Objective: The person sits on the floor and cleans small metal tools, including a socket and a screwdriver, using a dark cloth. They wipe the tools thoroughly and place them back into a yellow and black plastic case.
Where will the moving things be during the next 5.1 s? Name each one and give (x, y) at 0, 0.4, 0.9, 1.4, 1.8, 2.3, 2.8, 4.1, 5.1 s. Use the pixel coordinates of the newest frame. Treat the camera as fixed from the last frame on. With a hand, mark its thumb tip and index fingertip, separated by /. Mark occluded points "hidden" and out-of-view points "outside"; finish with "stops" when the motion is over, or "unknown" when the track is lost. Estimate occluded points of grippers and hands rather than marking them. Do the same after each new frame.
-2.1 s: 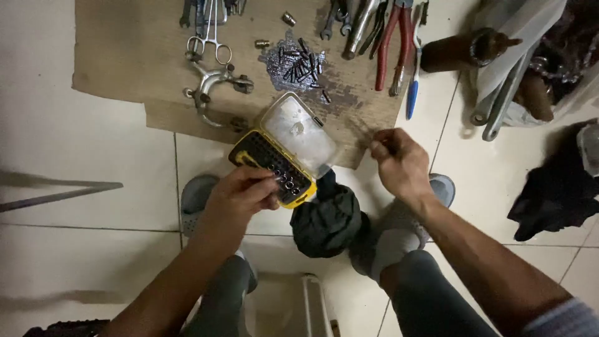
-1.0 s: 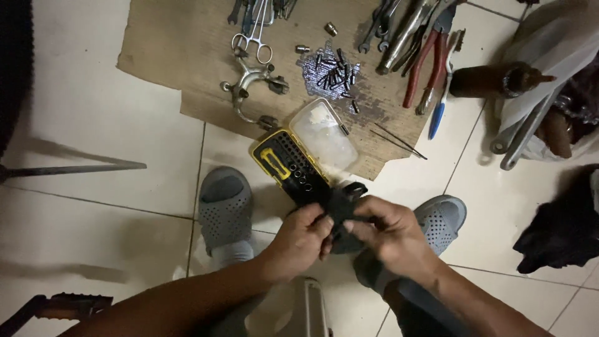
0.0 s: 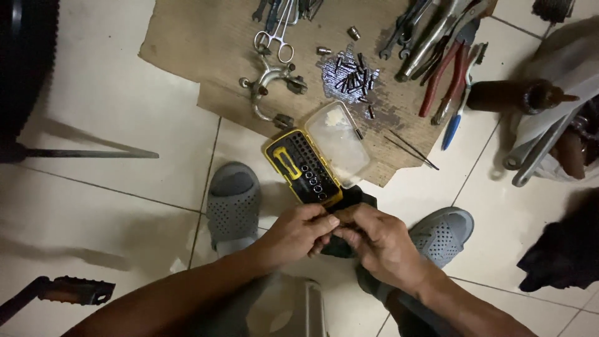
yellow and black plastic case with clear lid: (302, 168) (307, 169) (318, 176) (315, 176) (323, 182) (340, 193) (346, 197) (341, 189) (348, 187)
small metal socket: hidden (356, 199) (363, 189) (366, 189) (364, 188) (357, 187) (354, 192) (355, 186) hidden
left hand: (332, 222)/(331, 232) (284, 174)/(257, 164) (306, 172)/(280, 158) (318, 168)/(306, 149) (326, 181)/(314, 155) (347, 200)/(336, 159) (349, 202)/(338, 158) (354, 203)/(332, 161) (377, 204)/(348, 167)
right hand: (340, 236)/(337, 227) (355, 204)/(353, 194) (370, 190)/(367, 179) (376, 186)/(366, 185) (372, 194)/(369, 182) (364, 195)/(363, 183) (356, 196)/(357, 190) (354, 188)/(357, 187) (354, 194)/(403, 132)

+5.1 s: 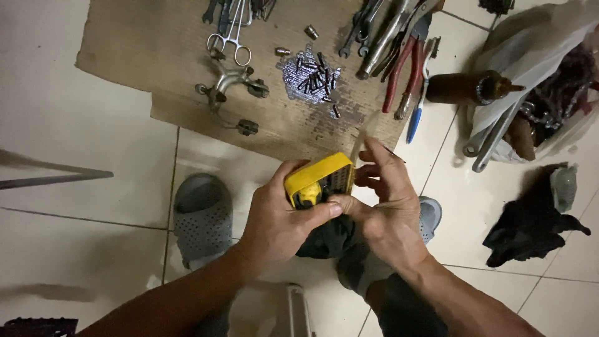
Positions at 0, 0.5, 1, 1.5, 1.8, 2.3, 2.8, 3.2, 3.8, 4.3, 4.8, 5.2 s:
yellow and black plastic case with clear lid: (320, 188) (313, 205) (318, 206) (318, 215) (317, 218) (321, 210) (315, 210) (315, 214) (304, 217) (285, 180) (288, 157) (284, 150)
small metal socket: (311, 32) (311, 32) (311, 32) (311, 32) (311, 32) (311, 32) (311, 32) (311, 32) (311, 32) (311, 32) (311, 32) (339, 106)
left hand: (347, 209)/(316, 172) (337, 211)/(315, 185) (335, 224)/(314, 179) (333, 236)/(309, 197) (334, 235)/(308, 202) (337, 222)/(308, 193) (328, 225)/(315, 188) (328, 223)/(313, 197) (325, 211)/(314, 193) (306, 180)/(291, 159) (288, 159)/(266, 129) (269, 160)/(259, 131)
right hand: (324, 200)/(367, 133) (319, 210)/(342, 145) (320, 220)/(333, 171) (318, 230)/(334, 190) (324, 228)/(335, 197) (324, 220)/(341, 192) (334, 217)/(340, 181) (336, 200)/(336, 180) (327, 190)/(331, 171) (333, 138)/(341, 128) (330, 23)/(337, 12) (336, 2)/outside

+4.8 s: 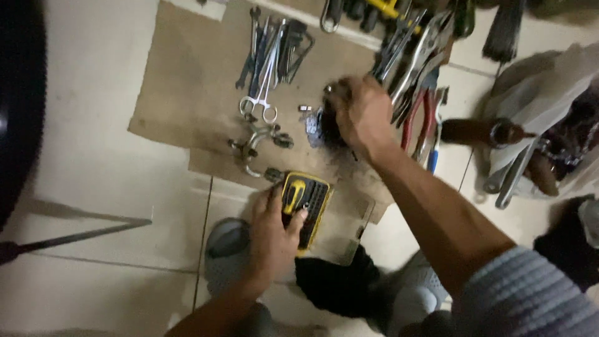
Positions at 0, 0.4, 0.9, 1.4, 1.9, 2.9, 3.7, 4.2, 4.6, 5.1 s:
dark cleaning cloth: (339, 284) (339, 284) (339, 284) (339, 284) (339, 284) (344, 299) (376, 332) stops
thin metal tweezers: (391, 197) (391, 197) (391, 197) (391, 197) (391, 197) (391, 197) (391, 197) (402, 209) (390, 245) (393, 246)
small metal socket: (329, 90) (354, 161) (385, 249) (354, 278) (346, 288) hidden (357, 265) (356, 239) (376, 240) (384, 245)
left hand: (301, 212)/(281, 185) (283, 214)/(274, 187) (297, 222)/(295, 196) (343, 280)/(347, 275) (344, 287)/(345, 288) (343, 283)/(340, 302) (352, 272)/(351, 263) (347, 236)/(356, 249) (368, 240)/(374, 250) (371, 246)/(376, 251)
right hand: (335, 96)/(340, 87) (339, 80)/(337, 74) (386, 257)/(382, 243) (348, 287)/(349, 267) (347, 294)/(347, 275) (356, 294)/(356, 290) (384, 225)/(392, 207) (399, 219)/(405, 215) (390, 262)/(386, 236) (391, 257)/(385, 238)

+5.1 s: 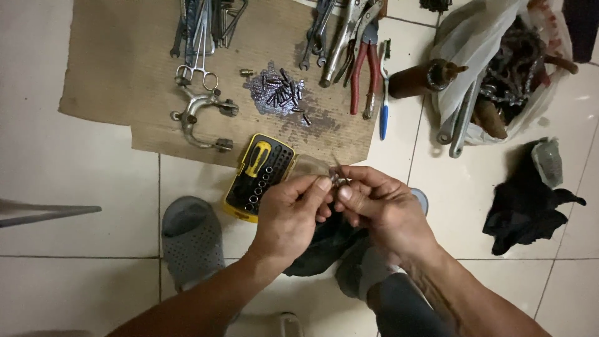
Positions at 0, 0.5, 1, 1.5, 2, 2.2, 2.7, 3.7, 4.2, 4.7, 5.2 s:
thin metal tweezers: (338, 172) (339, 169) (336, 177) (338, 171) (336, 182) (338, 175) (342, 177) (343, 169) (349, 140) (374, 130) (365, 145)
small metal socket: (335, 180) (333, 180) (334, 183) (332, 183) (333, 183) (332, 183) (333, 184) (332, 179) (339, 168) (348, 156) (345, 140)
left hand: (323, 182)/(330, 189) (325, 183)/(332, 192) (321, 185)/(330, 199) (322, 186)/(329, 195) (323, 181)/(332, 197) (323, 181)/(334, 197) (323, 184)/(332, 199) (321, 179)/(331, 188) (340, 162)/(336, 159) (349, 155)/(349, 148) (334, 140)/(336, 144)
right hand: (341, 187)/(335, 173) (342, 183)/(335, 175) (335, 195)/(334, 180) (342, 184)/(335, 179) (337, 194)/(332, 178) (344, 188)/(331, 179) (346, 187)/(332, 176) (337, 184)/(328, 170) (340, 167)/(335, 152) (353, 168)/(361, 142) (366, 161)/(356, 133)

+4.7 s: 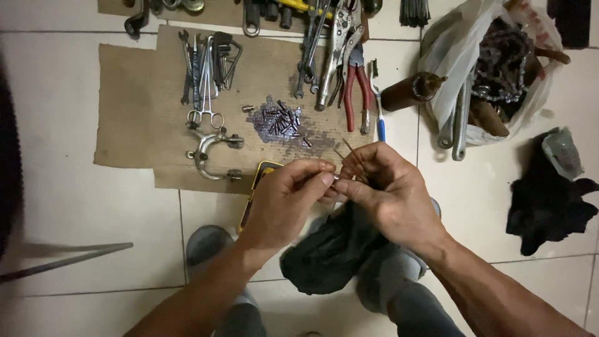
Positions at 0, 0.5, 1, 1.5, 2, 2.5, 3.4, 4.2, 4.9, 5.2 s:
thin metal tweezers: (348, 154) (351, 164) (346, 164) (343, 165) (345, 166) (339, 170) (343, 168) (350, 162) (342, 169) (345, 166)
small metal socket: (335, 177) (331, 163) (334, 170) (333, 166) (334, 170) (335, 173) stops
left hand: (335, 176)/(336, 170) (320, 164)/(324, 167) (324, 174)/(323, 172) (324, 174)/(323, 169) (326, 171)/(326, 173) (325, 175)/(326, 176) (329, 183)/(328, 172) (332, 184)/(330, 174) (332, 184)/(325, 174) (332, 185)/(326, 170)
right hand: (340, 188)/(344, 164) (349, 181)/(339, 156) (343, 176)/(337, 159) (345, 177)/(335, 161) (346, 175)/(336, 161) (347, 187)/(333, 169) (344, 183)/(338, 166) (352, 178)/(338, 165) (345, 187)/(339, 165) (348, 183)/(336, 164)

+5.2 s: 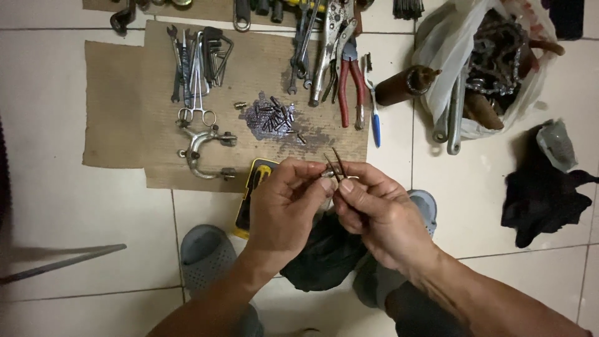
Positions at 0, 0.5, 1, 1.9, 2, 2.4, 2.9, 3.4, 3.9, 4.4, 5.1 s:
dark cleaning cloth: (324, 254) (324, 254) (324, 254) (324, 254) (324, 254) (324, 254) (328, 243) (375, 206) (377, 225) (367, 235) (376, 224)
thin metal tweezers: (337, 167) (332, 175) (329, 185) (343, 189) (356, 191) (342, 165) (356, 165) stops
small metal socket: (329, 173) (332, 172) (325, 170) (326, 179) (323, 175) (312, 169) (311, 170) hidden hidden hidden hidden
left hand: (328, 183)/(322, 169) (334, 184)/(326, 165) (322, 179)/(318, 152) (317, 184)/(322, 178) (314, 176)/(322, 175) (309, 174)/(310, 166) (309, 175)/(307, 167) (330, 188)/(332, 191) (346, 197)/(345, 194) (337, 208)/(344, 211) (339, 200)/(343, 199)
right hand: (345, 181)/(332, 162) (349, 184)/(338, 164) (354, 195)/(342, 183) (356, 202)/(340, 175) (357, 195)/(345, 165) (351, 173)/(347, 164) (349, 209)/(371, 202) (392, 214)/(387, 198) (362, 201)/(363, 199) (350, 214)/(352, 209) (358, 216)/(356, 203)

